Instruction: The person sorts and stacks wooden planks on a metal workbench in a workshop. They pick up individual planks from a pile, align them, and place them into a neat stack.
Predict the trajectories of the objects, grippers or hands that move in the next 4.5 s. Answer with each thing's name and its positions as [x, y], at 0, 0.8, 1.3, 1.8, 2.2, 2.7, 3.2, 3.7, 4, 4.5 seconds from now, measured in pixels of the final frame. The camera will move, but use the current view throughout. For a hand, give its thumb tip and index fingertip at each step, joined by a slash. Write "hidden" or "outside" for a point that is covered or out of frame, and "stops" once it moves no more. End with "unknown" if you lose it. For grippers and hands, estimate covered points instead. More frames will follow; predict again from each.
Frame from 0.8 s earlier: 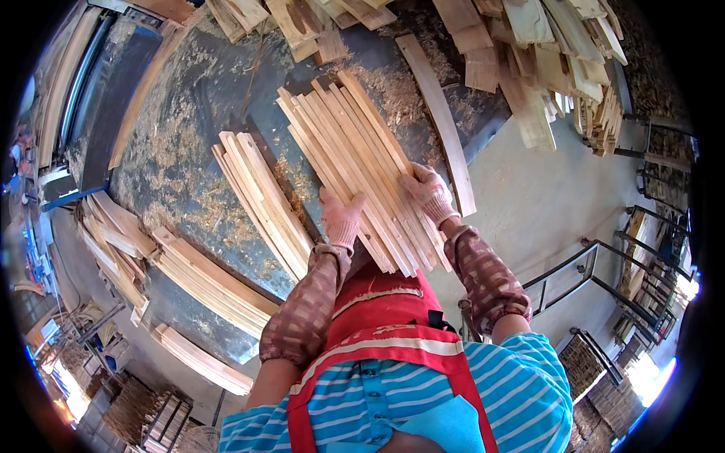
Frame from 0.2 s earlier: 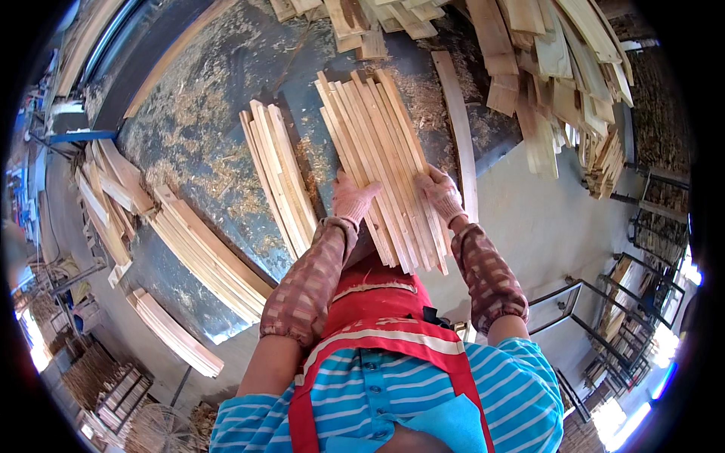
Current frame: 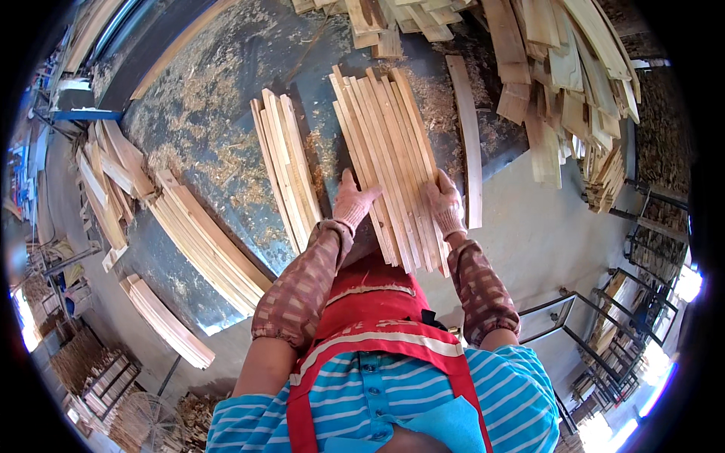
long pale wooden plank: [362, 179] [360, 175] [370, 165] [362, 175] [322, 177] [305, 183] [306, 182] [355, 167] stops
left hand: [378, 188]/[342, 172] [375, 196]/[346, 177] [399, 202]/[358, 185] [388, 232]/[395, 211] [328, 219]/[347, 213] [273, 201]/[323, 203] [291, 204]/[322, 207] [366, 197]/[356, 188] [374, 196]/[360, 187] [350, 196]/[329, 178]
right hand: [428, 182]/[432, 172] [406, 262]/[393, 258] [413, 278]/[401, 273] [464, 255]/[456, 253] [393, 205]/[399, 187] [357, 218]/[351, 200] [370, 205]/[375, 201] [412, 180]/[431, 159] [429, 178]/[429, 174] [414, 177]/[424, 158]

